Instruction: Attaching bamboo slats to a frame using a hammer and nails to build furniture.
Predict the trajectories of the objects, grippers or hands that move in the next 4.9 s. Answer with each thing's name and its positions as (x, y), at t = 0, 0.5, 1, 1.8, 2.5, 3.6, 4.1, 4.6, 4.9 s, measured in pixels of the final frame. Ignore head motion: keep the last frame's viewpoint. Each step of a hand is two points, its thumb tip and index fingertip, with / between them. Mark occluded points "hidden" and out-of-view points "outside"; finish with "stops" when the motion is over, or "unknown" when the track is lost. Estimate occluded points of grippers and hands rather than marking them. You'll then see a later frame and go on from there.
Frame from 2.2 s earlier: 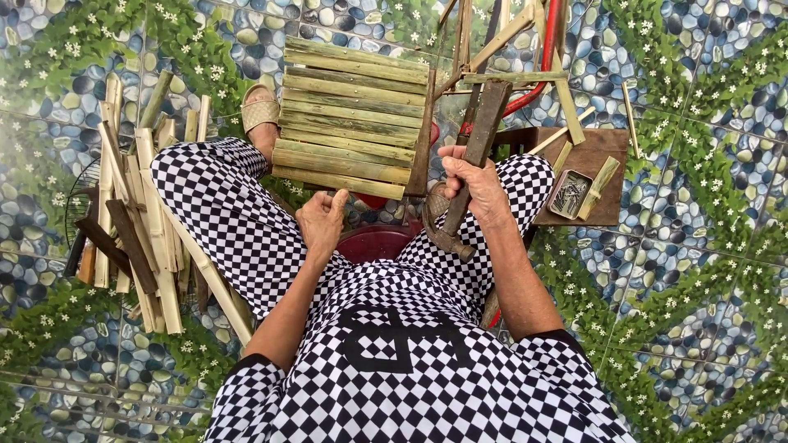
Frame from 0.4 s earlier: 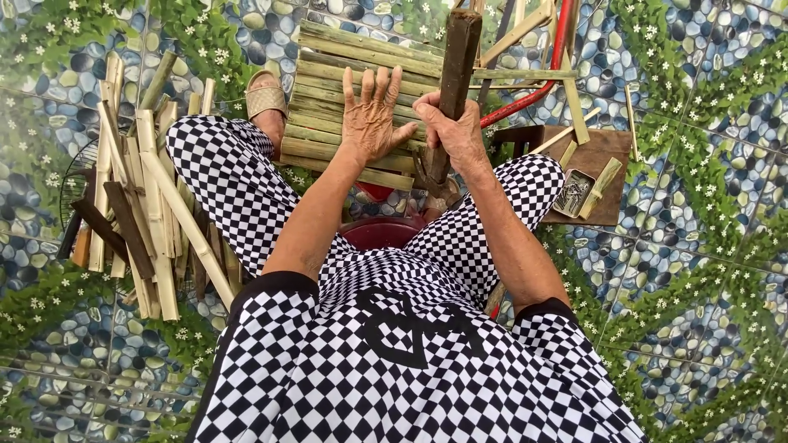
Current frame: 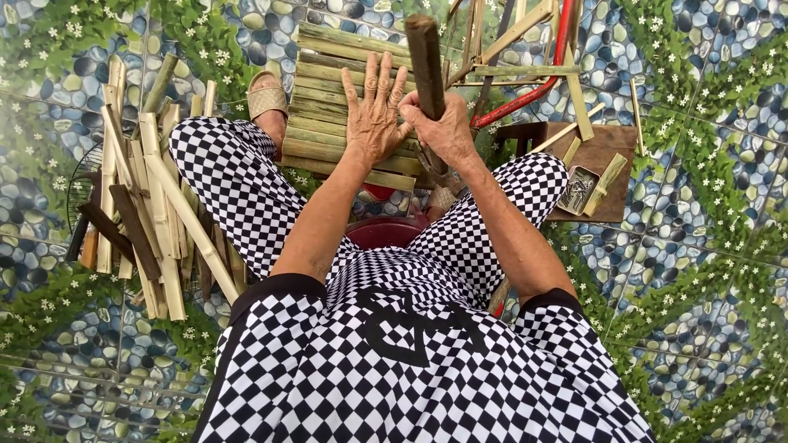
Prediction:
claw hammer with dark wooden handle: (431, 105) (377, 129) (366, 151) (367, 102) (392, 98) (430, 87) (429, 77) (429, 69) (433, 78)
left hand: (416, 112)/(407, 65) (403, 99)/(405, 66) (405, 102)/(402, 65) (403, 100)/(404, 65) (408, 110)/(405, 69) stops
right hand: (404, 106)/(402, 110) (375, 147)/(387, 147) (368, 161)/(371, 161) (355, 120)/(365, 112) (367, 106)/(397, 111) (419, 39)/(430, 46) (418, 31)/(452, 22) (417, 24)/(427, 23) (424, 27)/(432, 33)

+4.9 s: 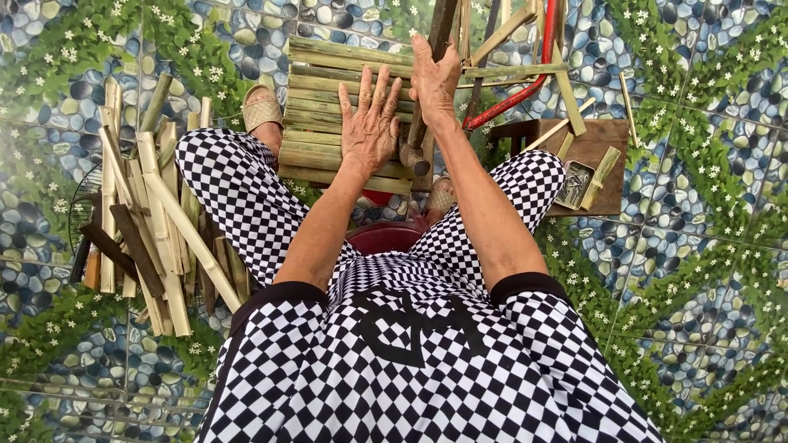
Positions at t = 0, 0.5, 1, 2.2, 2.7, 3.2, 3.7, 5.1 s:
claw hammer with dark wooden handle: (428, 86) (439, 101) (440, 88) (450, 107) (432, 85) (419, 75) (451, 110) (430, 87)
left hand: (399, 117)/(400, 78) (401, 103)/(392, 73) (402, 104)/(390, 63) (403, 104)/(399, 63) (396, 102)/(391, 63) (394, 105)/(388, 69) (401, 101)/(387, 61) (395, 103)/(382, 64)
right hand: (417, 37)/(425, 42) (426, 74)/(433, 65) (429, 45)/(424, 76) (431, 82)/(433, 91) (416, 34)/(453, 37) (396, 32)/(414, 35) (427, 92)/(430, 104) (406, 44)/(402, 45)

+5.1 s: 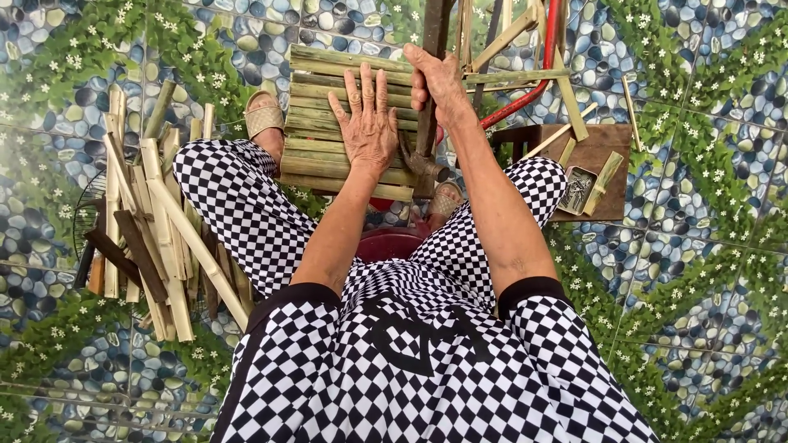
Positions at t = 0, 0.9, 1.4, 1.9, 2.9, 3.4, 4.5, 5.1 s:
claw hammer with dark wooden handle: (430, 92) (439, 108) (410, 79) (406, 71) (432, 104) (414, 95) (486, 141) (492, 169)
right hand: (405, 50)/(401, 50) (408, 97)/(419, 112) (372, 67)/(399, 93) (371, 37)/(384, 60) (403, 92)/(414, 106) (378, 82)/(397, 92) (501, 102)/(485, 126) (478, 149)/(480, 163)

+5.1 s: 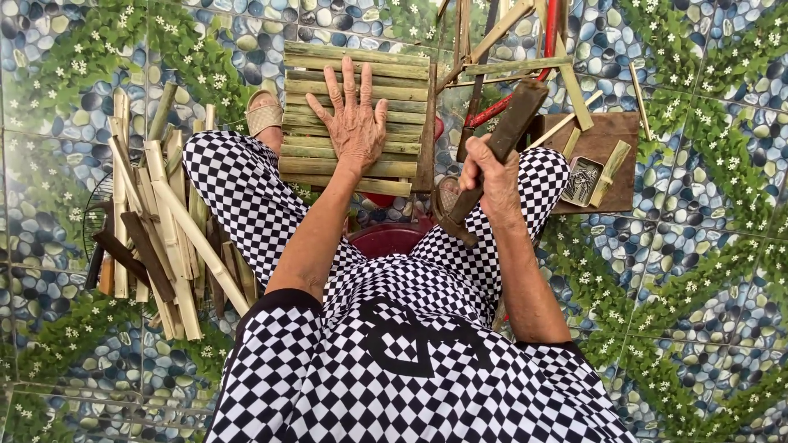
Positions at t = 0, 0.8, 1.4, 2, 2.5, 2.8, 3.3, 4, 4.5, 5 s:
claw hammer with dark wooden handle: (485, 164) (439, 157) (438, 157) (438, 157) (508, 178) (518, 177) (502, 167) (507, 190) (507, 190) (505, 202)
left hand: (386, 100)/(367, 63) (405, 154)/(395, 147) (412, 148)/(401, 150) (390, 100)/(360, 60) stops
right hand: (470, 144)/(472, 158) (416, 149)/(424, 153) (418, 145)/(424, 154) (417, 145)/(428, 165) (494, 151)/(494, 162) (519, 148)/(525, 163) (502, 139)/(507, 146) (562, 174)/(550, 183) (561, 176)/(569, 178) (495, 215)/(520, 208)

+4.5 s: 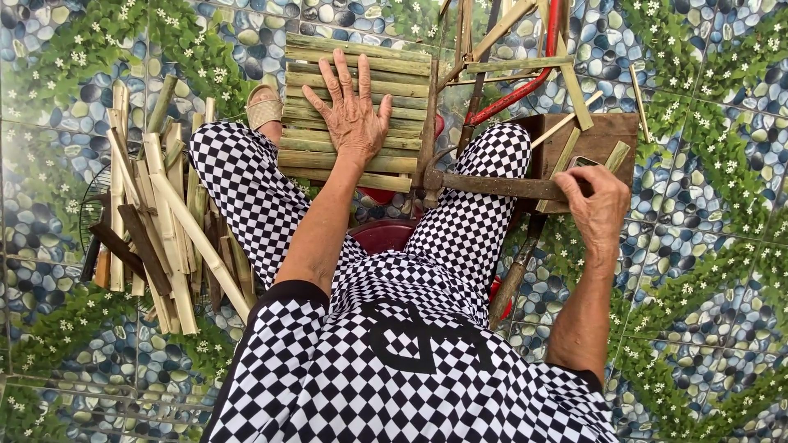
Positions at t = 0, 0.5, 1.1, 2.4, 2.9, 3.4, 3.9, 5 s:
claw hammer with dark wooden handle: (505, 186) (503, 198) (496, 187) (465, 199) (453, 213) (459, 206) (441, 209) (441, 206)
right hand: (559, 173)/(568, 174) (493, 211)/(518, 205) (484, 196)/(505, 184) (463, 212)/(467, 210) (444, 220)/(451, 221) (448, 213)/(451, 210) (432, 214)/(434, 215) (432, 212)/(434, 211)

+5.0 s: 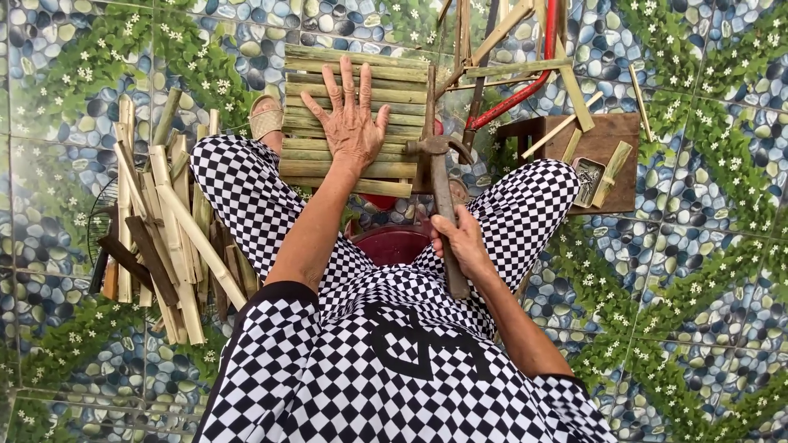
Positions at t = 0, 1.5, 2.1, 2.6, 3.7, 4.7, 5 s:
claw hammer with dark wooden handle: (445, 209) (480, 189) (464, 201) (460, 199) (461, 183) (469, 176) (464, 170)
right hand: (436, 216)/(438, 215) (472, 209)/(482, 201) (463, 184)/(466, 186) (456, 187)/(465, 189) (453, 178)/(469, 178) (460, 173)/(478, 171) (458, 168)/(470, 169)

